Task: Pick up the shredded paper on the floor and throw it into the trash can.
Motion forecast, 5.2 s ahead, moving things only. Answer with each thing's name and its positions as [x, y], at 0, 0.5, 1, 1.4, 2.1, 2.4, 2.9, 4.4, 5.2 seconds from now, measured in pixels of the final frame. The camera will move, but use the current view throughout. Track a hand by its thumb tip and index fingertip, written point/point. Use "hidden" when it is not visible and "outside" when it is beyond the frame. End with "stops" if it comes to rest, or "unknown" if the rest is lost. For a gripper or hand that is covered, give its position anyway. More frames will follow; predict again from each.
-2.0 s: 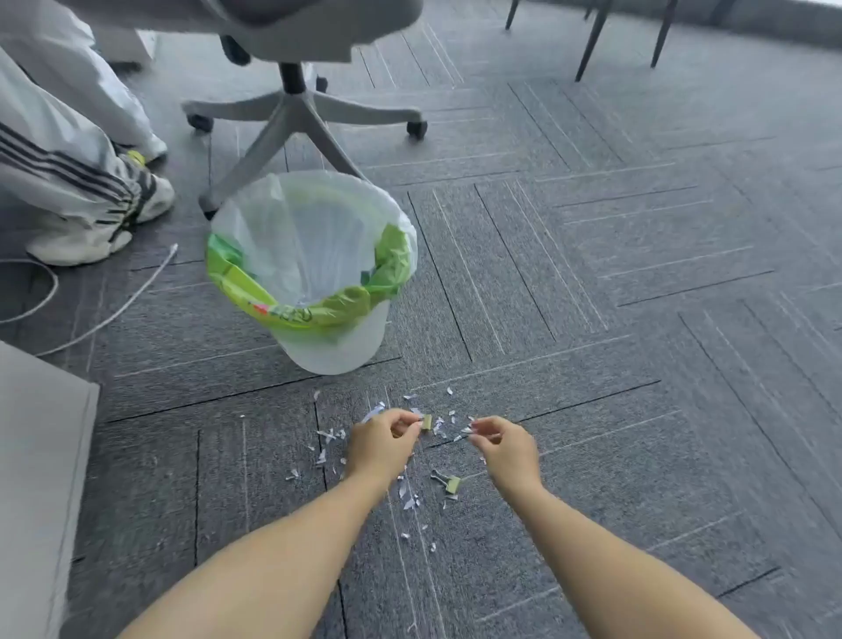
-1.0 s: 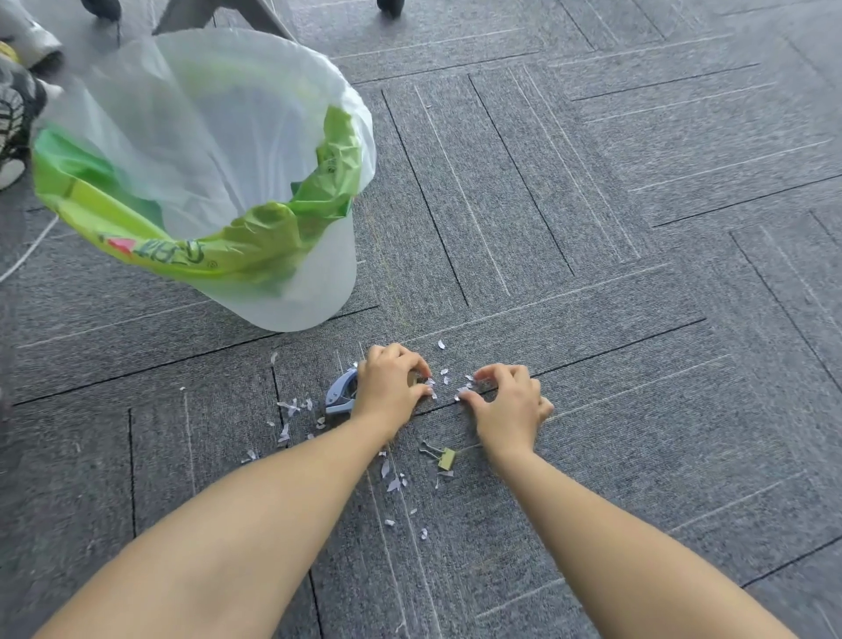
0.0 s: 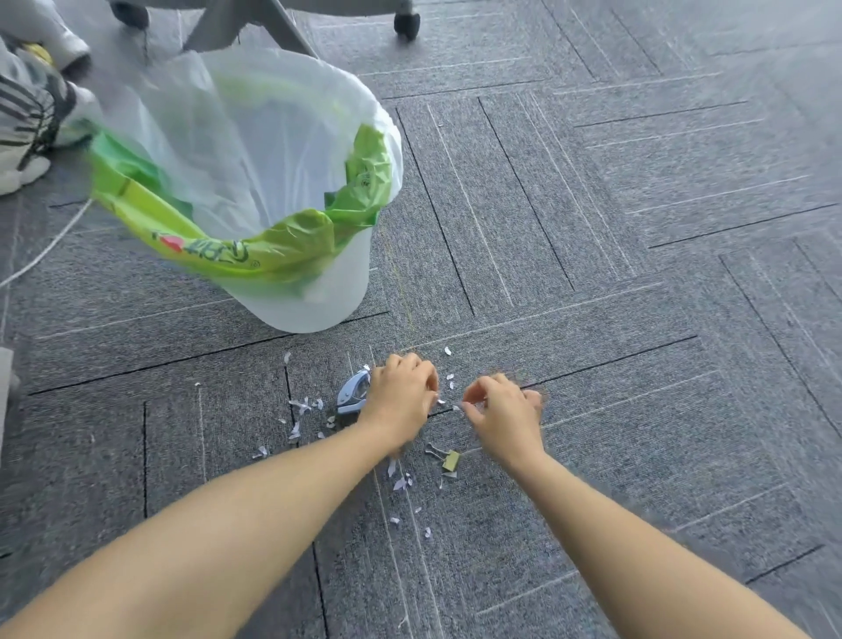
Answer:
left hand: [440, 385]/[437, 383] [274, 267]/[262, 265] [220, 195]/[232, 183] [324, 437]/[329, 426] [328, 468]/[332, 468] [304, 453]/[309, 455] [291, 422]/[293, 401] [300, 429]/[301, 432] [193, 172]/[205, 151]
right hand: [459, 400]/[461, 399] [339, 252]/[344, 249] [290, 191]/[266, 179] [381, 413]/[373, 400] [391, 485]/[383, 451] [388, 471]/[387, 461] [388, 464]/[388, 468] [357, 449]/[357, 448] [247, 178]/[251, 165]

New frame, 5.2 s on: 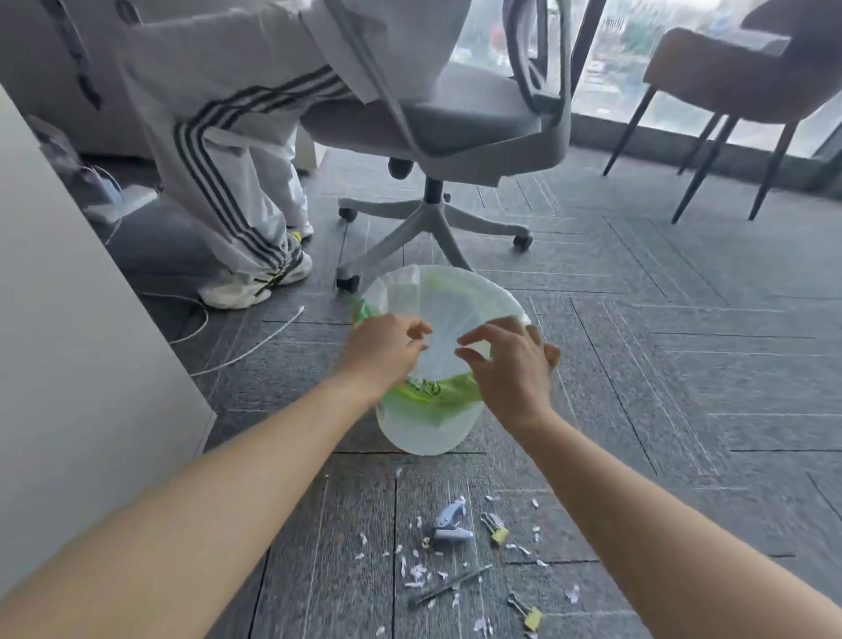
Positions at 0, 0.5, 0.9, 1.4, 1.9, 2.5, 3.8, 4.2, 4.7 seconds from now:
pinch of white paper shreds: hidden [371, 536] [371, 536] [364, 529] [394, 532] [404, 545] [420, 566] [430, 441] hidden
left hand: [426, 338]/[431, 327] [387, 515]/[397, 498] [372, 557]/[373, 521] [365, 547]/[364, 543] [397, 550]/[393, 550] [404, 548]/[401, 553] [415, 559]/[413, 566] [428, 443]/[429, 439] [416, 341]/[425, 334]
right hand: [456, 347]/[459, 341] [427, 562]/[425, 542] [403, 583]/[404, 540] [416, 591]/[415, 570] [414, 580]/[414, 578] [432, 572]/[429, 569] [455, 570]/[455, 569] [450, 416]/[451, 414] [460, 343]/[450, 337]

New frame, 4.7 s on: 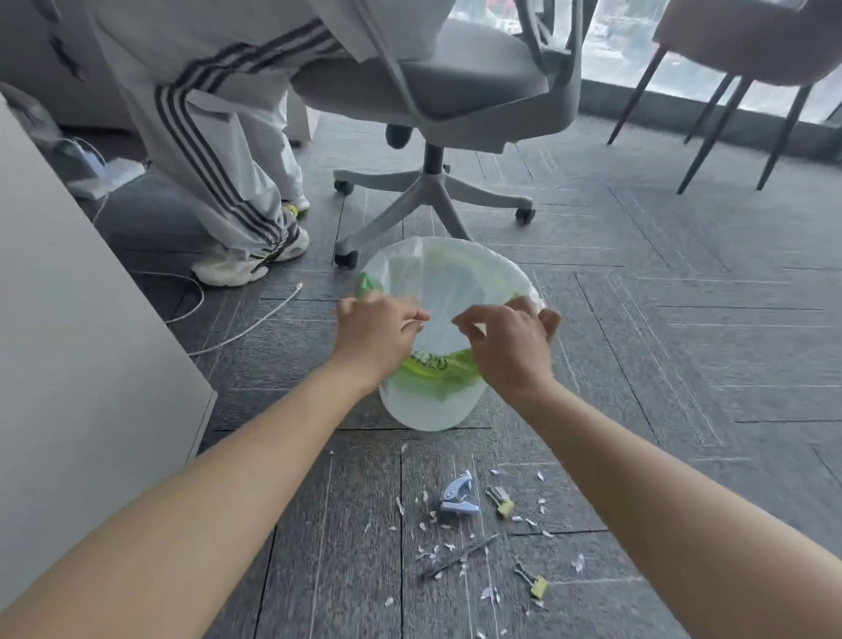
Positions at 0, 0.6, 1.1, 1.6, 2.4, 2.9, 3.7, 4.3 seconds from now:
left hand: [422, 316]/[430, 308] [396, 506]/[402, 493] [407, 505]/[405, 497] [421, 537]/[420, 535] [431, 553]/[426, 551] [418, 545]/[412, 547] [443, 311]/[445, 309] [492, 454]/[504, 438]
right hand: [467, 317]/[456, 311] [440, 539]/[442, 535] [434, 549]/[438, 538] [434, 550]/[436, 549] [444, 548]/[452, 546] [441, 536]/[442, 539] [488, 322]/[481, 322] [500, 473]/[500, 461]

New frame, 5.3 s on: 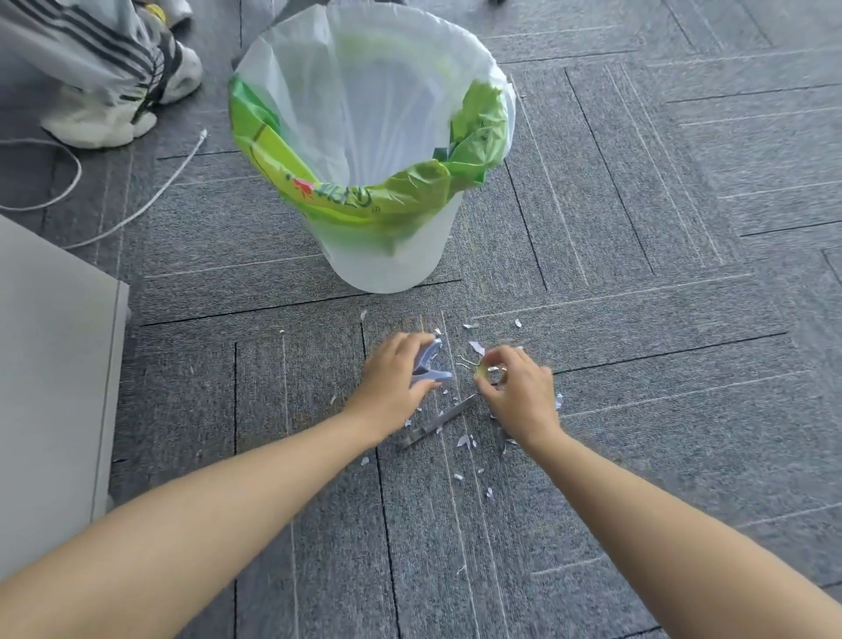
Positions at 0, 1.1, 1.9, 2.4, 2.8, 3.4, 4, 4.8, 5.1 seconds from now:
light blue hole punch: [429, 364] [300, 390] stops
yellow binder clip: [487, 373] [564, 443] hidden hidden hidden [569, 452] stops
yellow binder clip: [514, 428] [514, 428] [520, 438] [513, 437] [549, 451] hidden hidden [555, 473] [555, 473]
dark gray pen: [439, 420] [455, 415] [406, 427] [321, 471] [333, 450] hidden hidden hidden hidden
left hand: [437, 376]/[431, 337] [454, 432]/[442, 409] [403, 426]/[402, 420] [325, 480]/[318, 477] [336, 460]/[327, 453] [375, 464]/[367, 454] [377, 452]/[373, 453] [419, 427]/[411, 403] [419, 421]/[413, 418]
right hand: [474, 374]/[479, 366] [557, 440]/[571, 433] [518, 437]/[519, 431] [506, 432]/[515, 433] [548, 443]/[555, 445] [480, 490]/[485, 471] [477, 489]/[489, 487] [454, 442]/[465, 424] [457, 437]/[465, 425]

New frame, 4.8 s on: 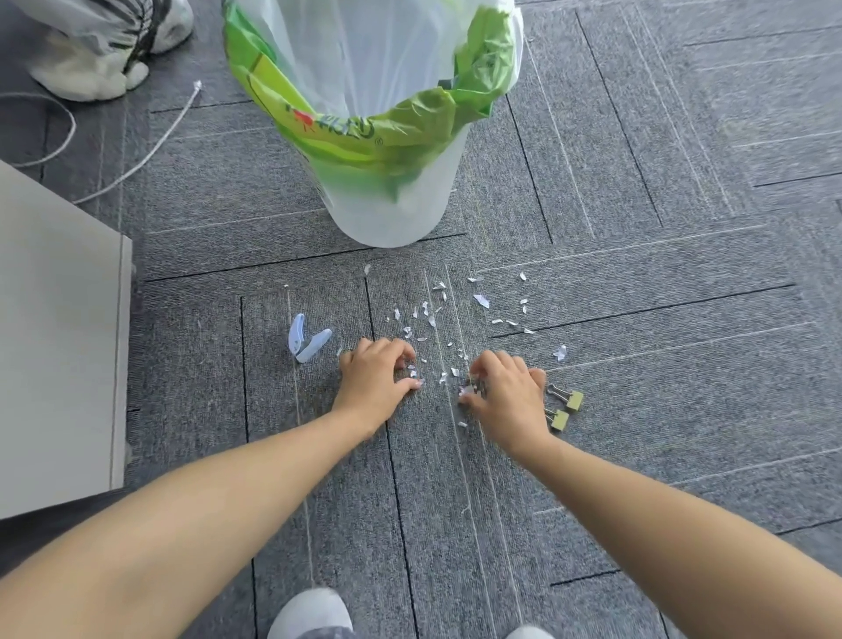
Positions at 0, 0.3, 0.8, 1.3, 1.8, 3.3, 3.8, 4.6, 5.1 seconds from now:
left hand: [424, 377]/[416, 354] [424, 371]/[419, 368] [426, 374]/[421, 371] [434, 387]/[430, 390] [449, 381]/[444, 380] [419, 361]/[413, 363] [407, 352]/[403, 355] [338, 46]/[358, 48] [319, 221]/[316, 197]
right hand: [459, 391]/[469, 374] [462, 386]/[470, 375] [471, 387]/[466, 390] [462, 423]/[465, 412] [460, 418]/[461, 421] [450, 371]/[456, 366] [458, 370]/[457, 373] [435, 27]/[409, 34] [420, 221]/[406, 202]

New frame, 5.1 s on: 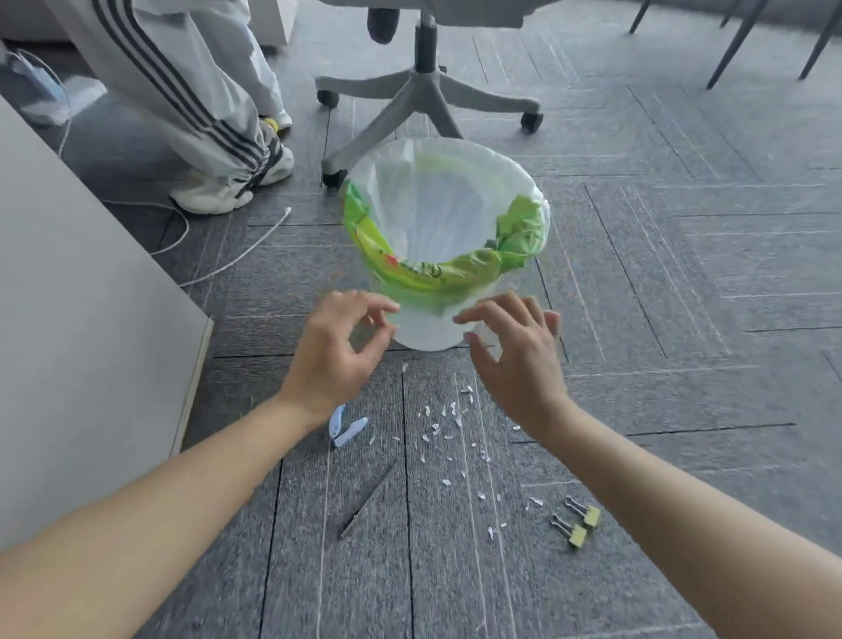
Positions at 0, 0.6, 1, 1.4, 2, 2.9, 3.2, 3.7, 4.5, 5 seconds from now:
left hand: [391, 332]/[393, 315] [378, 436]/[374, 426] [378, 437]/[373, 435] [381, 417]/[376, 417] [409, 368]/[406, 368] [449, 321]/[442, 314] [439, 215]/[445, 200] [490, 366]/[505, 334] [440, 490]/[444, 480] [452, 476]/[447, 476]
right hand: [468, 340]/[460, 325] [411, 426]/[409, 429] [398, 435]/[399, 430] [395, 430]/[394, 429] [460, 411]/[461, 412] [492, 297]/[498, 295] [475, 210]/[484, 214] [504, 383]/[502, 364] [487, 529]/[494, 527] [507, 532]/[510, 534]

